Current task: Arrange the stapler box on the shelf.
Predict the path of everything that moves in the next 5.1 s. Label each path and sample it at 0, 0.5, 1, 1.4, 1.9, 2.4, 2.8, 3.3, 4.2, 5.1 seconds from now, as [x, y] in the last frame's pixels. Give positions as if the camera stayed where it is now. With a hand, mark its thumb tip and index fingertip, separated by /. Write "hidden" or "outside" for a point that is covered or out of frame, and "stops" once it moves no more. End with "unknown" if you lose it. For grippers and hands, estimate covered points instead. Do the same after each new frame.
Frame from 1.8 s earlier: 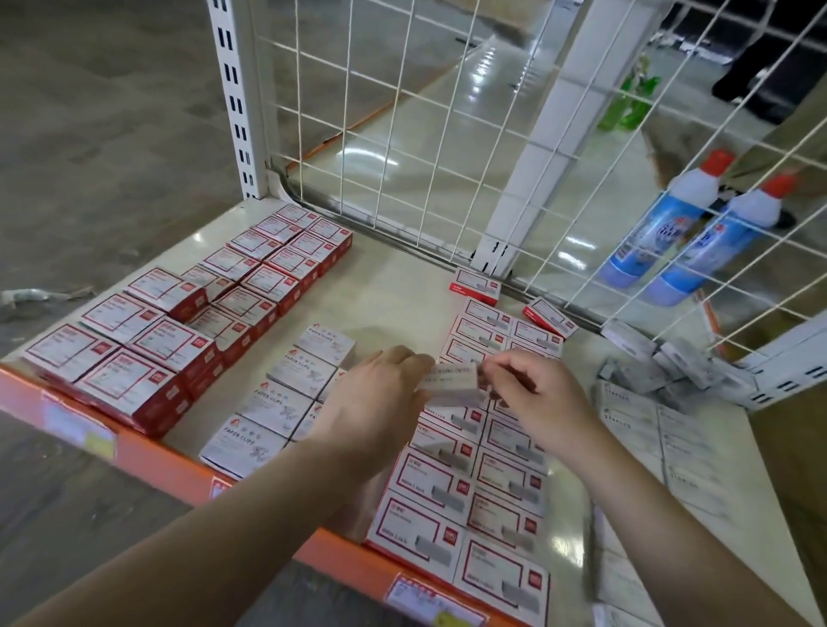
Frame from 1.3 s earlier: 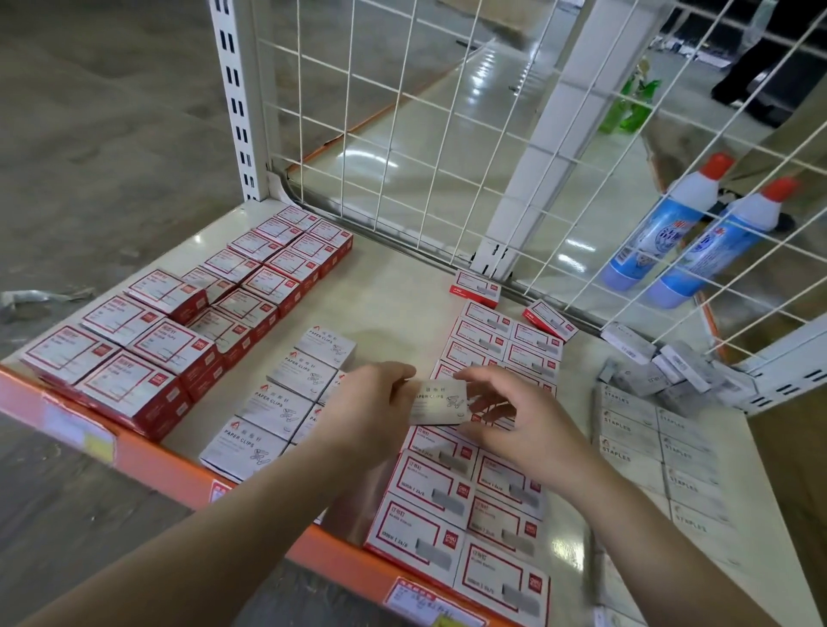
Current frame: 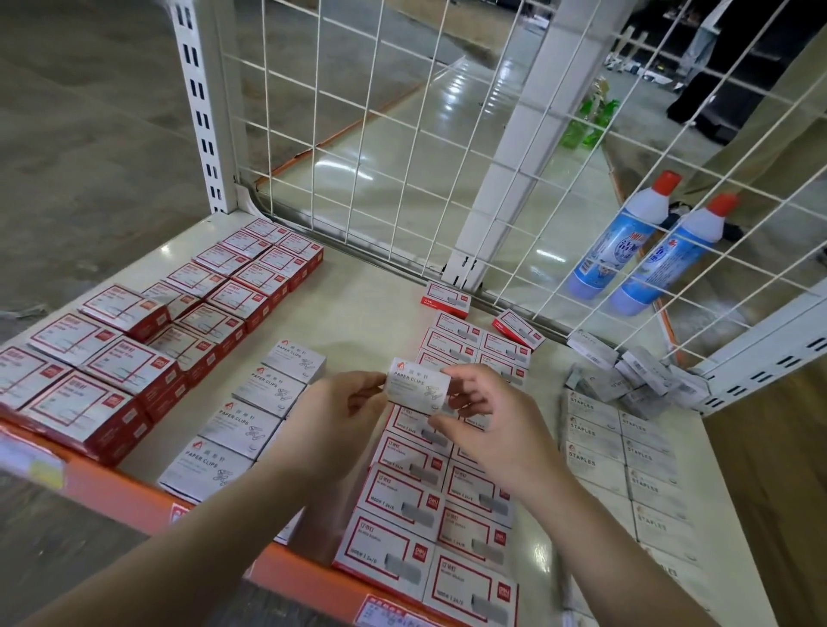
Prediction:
white paper clip box: [417, 385] [366, 378] [349, 376] [343, 379] stops
red and white staple box: [518, 330] [518, 330] [518, 330] [518, 330] [518, 330] [518, 330] [518, 330] [517, 329] [531, 332] [486, 393]
left hand: [382, 380]/[395, 357] [297, 377]/[307, 346] [309, 381]/[322, 353] [310, 378]/[329, 349] [312, 377]/[339, 354] [409, 375]/[418, 346] [468, 386]/[473, 355] [477, 370]/[470, 369] [467, 371]/[471, 350] [452, 389]/[466, 388]
right hand: [423, 421]/[433, 367] [366, 394]/[378, 366] [360, 371]/[367, 351] [348, 382]/[348, 353] [352, 380]/[347, 351] [468, 380]/[459, 363] [530, 364]/[528, 355] [527, 332]/[540, 328] [533, 344]/[547, 342] [485, 422]/[503, 378]

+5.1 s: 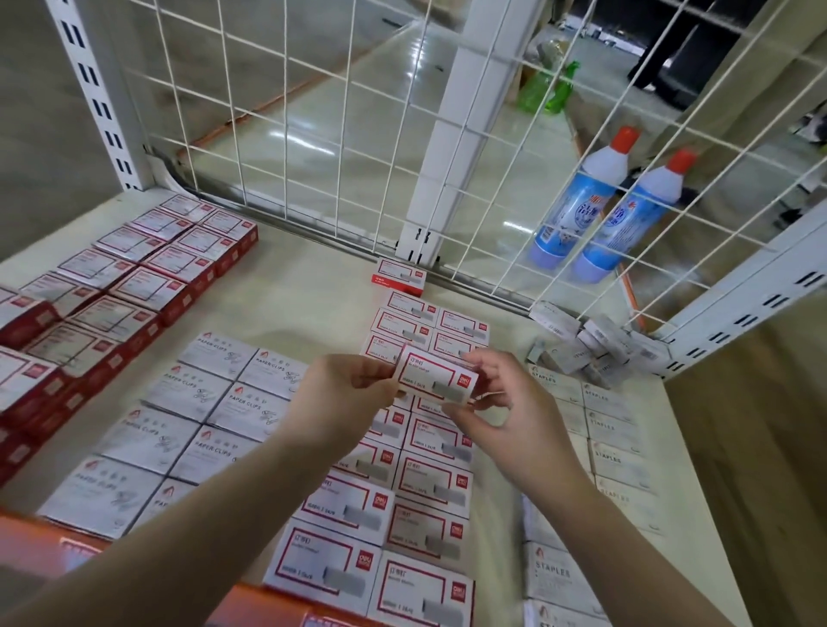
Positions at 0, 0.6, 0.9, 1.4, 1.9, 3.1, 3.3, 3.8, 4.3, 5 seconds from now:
red and white staple box: [435, 376] [431, 376] [438, 371] [481, 317] [465, 301] [464, 302] [463, 302] stops
left hand: [399, 375]/[413, 373] [396, 382]/[407, 383] [400, 377]/[403, 362] [433, 374]/[441, 328] [434, 355]/[436, 349] [441, 354]/[444, 333] [440, 355]/[445, 333] [440, 357]/[446, 335] [431, 344]/[441, 320] [401, 329]/[406, 306]
right hand: [437, 408]/[453, 359] [447, 406]/[452, 349] [454, 405]/[459, 354] [490, 333]/[490, 314] [483, 311]/[481, 291] [485, 311]/[478, 293] [480, 309]/[477, 293] [479, 308]/[476, 293] [475, 300]/[480, 276] [415, 283]/[420, 264]

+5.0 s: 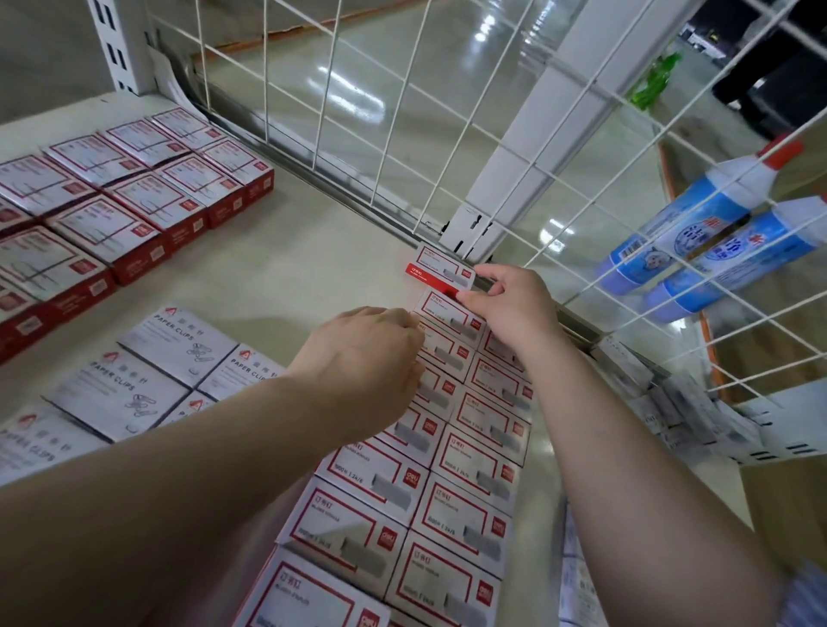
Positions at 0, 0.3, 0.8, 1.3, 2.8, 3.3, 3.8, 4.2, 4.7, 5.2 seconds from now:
red and white staple box: [441, 271] [451, 270] [527, 326] [524, 454] [518, 388] [497, 297] [476, 293] [466, 289] stops
left hand: [436, 349]/[446, 316] [435, 357]/[445, 317] [442, 373]/[448, 378] [455, 430]/[462, 406] [433, 389]/[451, 335] [466, 373]/[468, 351] [467, 379]/[475, 344] [467, 381]/[473, 345] [463, 382]/[470, 342] [451, 334]/[465, 316]
right hand: [461, 285]/[470, 260] [468, 283]/[479, 255] [537, 349]/[549, 308] [531, 471]/[546, 400] [525, 414]/[544, 369] [511, 309]/[522, 283] [497, 308]/[492, 293] [491, 305]/[491, 278] [492, 313]/[495, 272] [513, 307]/[513, 283]

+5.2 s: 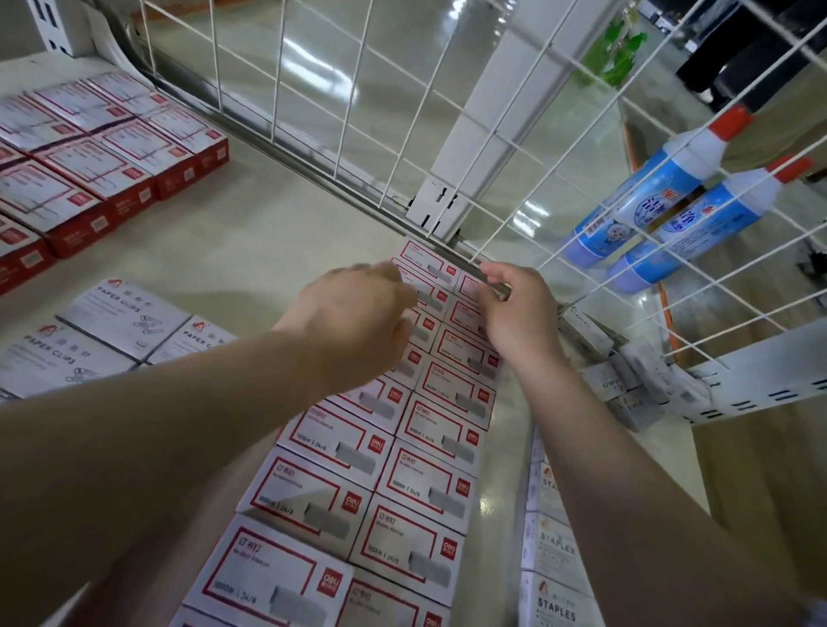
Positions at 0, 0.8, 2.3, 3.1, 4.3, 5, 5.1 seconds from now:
red and white staple box: [473, 290] [480, 293] [487, 299] stops
white staples box: hidden hidden [649, 367] [649, 367] [655, 386] [572, 457] [569, 466]
left hand: [414, 303]/[429, 287] [411, 245]/[413, 245] [498, 375]/[510, 341] [604, 471]/[591, 436] [599, 478]/[592, 434] [530, 419]/[537, 410] [528, 431]/[536, 426]
right hand: [479, 278]/[478, 255] [473, 289]/[479, 276] [589, 387]/[572, 383] [650, 415]/[669, 406] [664, 405]/[670, 416] [600, 505]/[646, 476] [600, 509]/[651, 479]

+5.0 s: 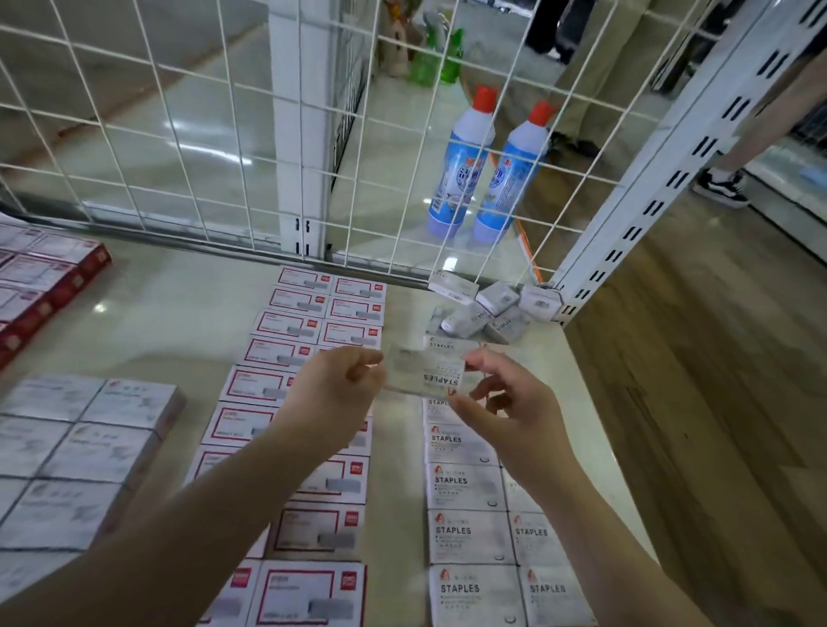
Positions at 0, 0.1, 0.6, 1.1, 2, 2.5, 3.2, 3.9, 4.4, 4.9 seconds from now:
white staples box: [424, 372] [422, 379] [428, 406] [444, 387] [421, 385] [421, 385] [490, 358] [500, 329] [456, 323] [451, 324]
left hand: [382, 357]/[396, 352] [384, 366]/[396, 362] [402, 375]/[412, 369] [405, 396]/[411, 392] [375, 374]/[383, 355] [377, 379]/[386, 363] [436, 379]/[437, 351] [442, 374]/[445, 365] [441, 364]/[445, 352] [440, 351]/[444, 335]
right hand: [446, 395]/[458, 361] [445, 397]/[458, 362] [449, 406]/[441, 380] [465, 383]/[471, 368] [440, 416]/[438, 357] [444, 410]/[440, 352] [505, 376]/[507, 356] [520, 336]/[521, 330] [479, 331]/[465, 316] [467, 336]/[455, 313]

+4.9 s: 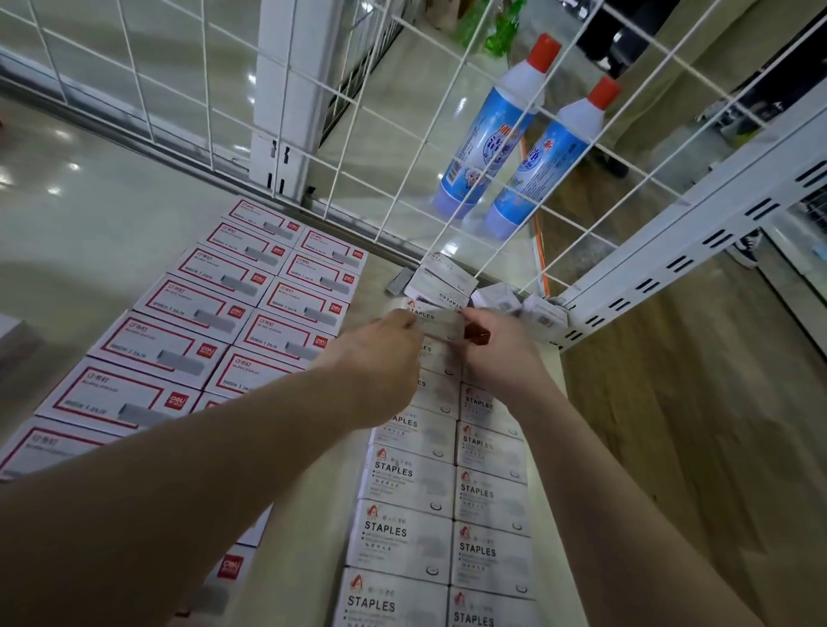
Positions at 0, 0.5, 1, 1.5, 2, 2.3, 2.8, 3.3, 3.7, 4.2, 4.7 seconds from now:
white staples box: [496, 299] [496, 299] [496, 299] [496, 301] [496, 300] [498, 301] [494, 307] [492, 306] [494, 306] [482, 356] [400, 420]
left hand: [414, 351]/[423, 331] [420, 355]/[426, 328] [423, 359]/[432, 316] [425, 357]/[434, 312] [428, 364]/[428, 323] [443, 375]/[446, 342] [446, 377]/[448, 344] [441, 363]/[450, 335] [434, 371]/[449, 339] [403, 369]/[416, 331] [379, 414]/[418, 341]
right hand: [451, 338]/[444, 308] [456, 333]/[451, 310] [463, 342]/[448, 338] [481, 316]/[479, 306] [502, 321]/[491, 310] [516, 326]/[518, 295] [487, 316]/[492, 312] [489, 311]/[496, 298] [494, 312]/[503, 296] [475, 355]/[484, 342] [412, 426]/[416, 408]

